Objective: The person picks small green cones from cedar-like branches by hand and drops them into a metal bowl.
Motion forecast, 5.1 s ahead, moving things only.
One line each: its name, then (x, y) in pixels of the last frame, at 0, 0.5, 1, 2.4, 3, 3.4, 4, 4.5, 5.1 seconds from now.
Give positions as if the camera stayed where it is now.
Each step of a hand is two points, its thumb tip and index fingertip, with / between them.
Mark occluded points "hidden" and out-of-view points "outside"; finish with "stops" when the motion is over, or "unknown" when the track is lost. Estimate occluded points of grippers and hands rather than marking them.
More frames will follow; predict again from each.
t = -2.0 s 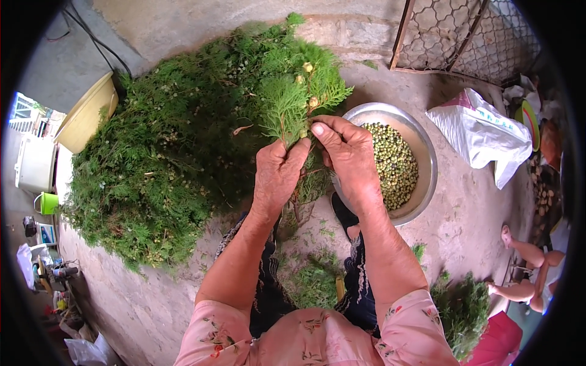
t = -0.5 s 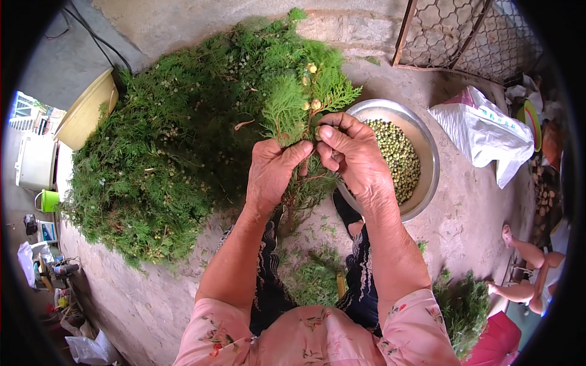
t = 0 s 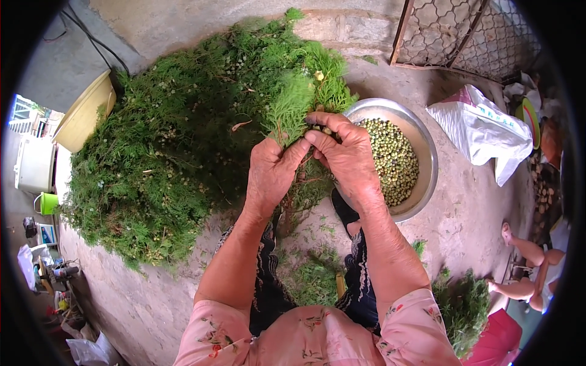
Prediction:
left hand: (308, 141)/(310, 144) (305, 147)/(309, 143) (300, 141)/(302, 132) (305, 138)/(305, 135) (305, 141)/(306, 136) (302, 138)/(304, 127) (299, 135)/(302, 133) (300, 139)/(301, 137) (303, 132)/(297, 126)
right hand: (310, 136)/(307, 122) (314, 132)/(310, 129) (330, 124)/(322, 119) (308, 132)/(309, 129) (308, 131)/(308, 127) (331, 121)/(329, 116) (319, 133)/(316, 127) (315, 134)/(315, 132) (331, 119)/(329, 114)

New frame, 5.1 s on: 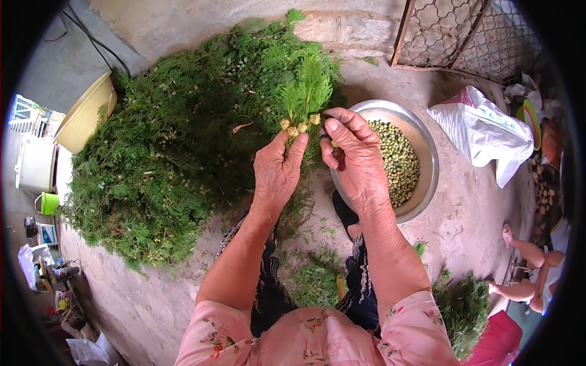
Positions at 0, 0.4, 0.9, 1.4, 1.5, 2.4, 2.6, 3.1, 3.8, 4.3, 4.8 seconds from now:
green cedar branch with cones: (301, 128) (309, 130) (309, 131) (305, 143) (306, 143) (310, 135) (308, 135) (305, 131) (308, 139) (314, 138) (288, 154)
left hand: (304, 135)/(298, 129) (311, 144)/(309, 137) (316, 143)/(316, 137) (307, 144)/(308, 133) (308, 146)/(309, 135) (314, 148)/(313, 144) (311, 146)/(310, 142) (303, 150)/(297, 152) (306, 151)/(302, 157) (309, 155)/(302, 158) (282, 126)/(287, 130)
right hand: (332, 122)/(329, 118) (327, 124)/(326, 123) (330, 121)/(324, 123) (345, 121)/(337, 127) (349, 118)/(341, 122) (321, 137)/(319, 137) (324, 138)/(322, 136) (307, 148)/(310, 135) (309, 153)/(306, 134) (318, 147)/(315, 140) (398, 128)/(397, 125)

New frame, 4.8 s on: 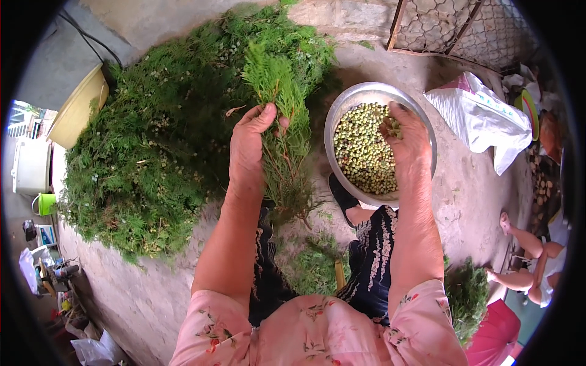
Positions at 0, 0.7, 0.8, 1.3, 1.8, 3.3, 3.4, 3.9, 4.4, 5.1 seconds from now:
green cedar branch with cones: (281, 133) (275, 142) (274, 143) (258, 135) (375, 96) hidden hidden hidden hidden hidden
left hand: (274, 104)/(280, 109) (235, 101)/(253, 118) (236, 100)/(254, 118) (228, 102)/(239, 104) (185, 125)/(191, 122) (183, 160)/(194, 145) (182, 162)/(193, 147) (190, 159)/(201, 145) (259, 161)/(265, 153) (244, 155)/(251, 148)
right hand: (395, 107)/(395, 104) (433, 130)/(433, 129) (436, 129)/(437, 123) (298, 184)/(287, 145) (395, 145)/(396, 130) (346, 199)/(349, 194) (345, 199)/(349, 193) (333, 196)/(332, 192) (364, 184)/(363, 180) (243, 119)/(240, 108)

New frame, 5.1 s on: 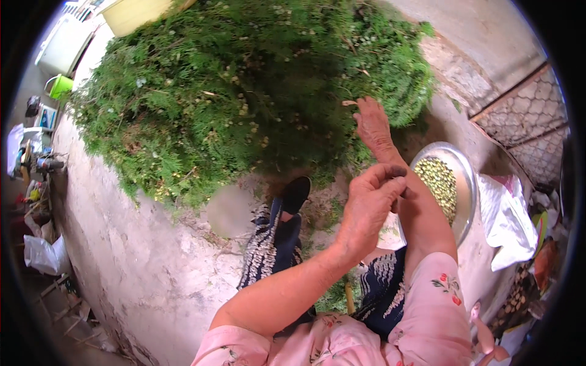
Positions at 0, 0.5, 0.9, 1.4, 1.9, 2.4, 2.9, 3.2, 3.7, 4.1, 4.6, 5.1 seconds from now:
green cedar branch with cones: hidden hidden (238, 103) (263, 136) (306, 93) (346, 124) (376, 128) (388, 131) (378, 128) (365, 107) (359, 131) (383, 145)
left hand: (402, 179)/(406, 174) (389, 166)/(392, 159) (363, 151)/(367, 145) (366, 155)/(372, 149) (319, 144)/(311, 126) (383, 155)/(376, 130) (391, 158)/(395, 153) (390, 134)/(402, 137) (386, 134)/(394, 136) (359, 113)/(362, 102) (364, 118)/(371, 115) (391, 133)/(399, 142)
right hand: (355, 116)/(358, 103) (299, 123)/(298, 108) (249, 133)/(246, 124) (289, 148)/(288, 137) (351, 93)/(344, 81) (336, 222)/(335, 192) (432, 171)/(442, 146) (414, 197)/(415, 189) (483, 171)/(484, 165) (459, 198)/(460, 189) (414, 191)/(414, 180) (411, 181)/(416, 168)

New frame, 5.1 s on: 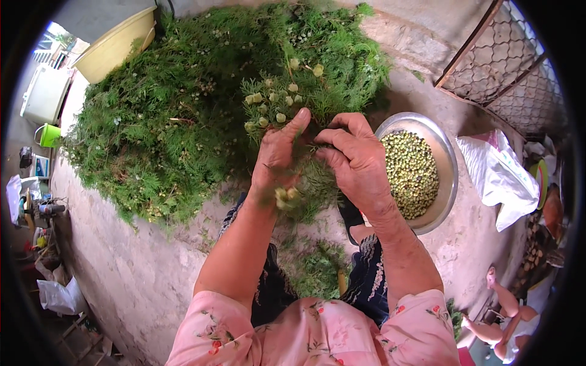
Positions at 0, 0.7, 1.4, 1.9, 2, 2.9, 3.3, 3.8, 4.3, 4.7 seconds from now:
green cedar branch with cones: (291, 124) (313, 118) (329, 148) (336, 159) (335, 159) (342, 163) (341, 164) (336, 167) (332, 164) (316, 136)
left hand: (300, 111)/(314, 118) (332, 134)/(328, 120) (354, 155)/(339, 155) (346, 167)/(331, 160) (347, 167)/(332, 159) (346, 156)/(329, 163) (341, 153)/(322, 160) (340, 155)/(324, 156) (333, 155)/(317, 156) (314, 129)/(309, 138)
right hand: (326, 148)/(323, 134) (329, 146)/(329, 135) (354, 111)/(348, 103) (354, 113)/(350, 116) (355, 111)/(351, 116) (354, 127)/(352, 118) (403, 96)/(397, 95) (344, 128)/(346, 124) (394, 93)/(384, 101) (364, 117)/(357, 121)

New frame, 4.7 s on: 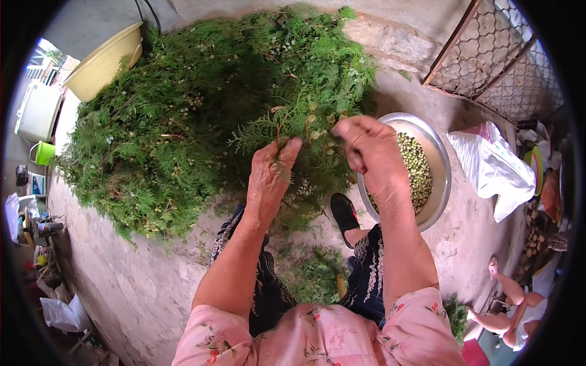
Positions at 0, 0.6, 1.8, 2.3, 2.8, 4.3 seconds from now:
left hand: (299, 140)/(296, 148) (311, 151)/(308, 145) (307, 142)/(304, 141) (303, 146)/(302, 141) (305, 143)/(307, 154) (267, 122)/(269, 133)
right hand: (348, 125)/(342, 129) (317, 140)/(322, 131) (325, 137)/(320, 130) (318, 139)/(316, 137) (347, 126)/(338, 125) (429, 131)/(430, 124)

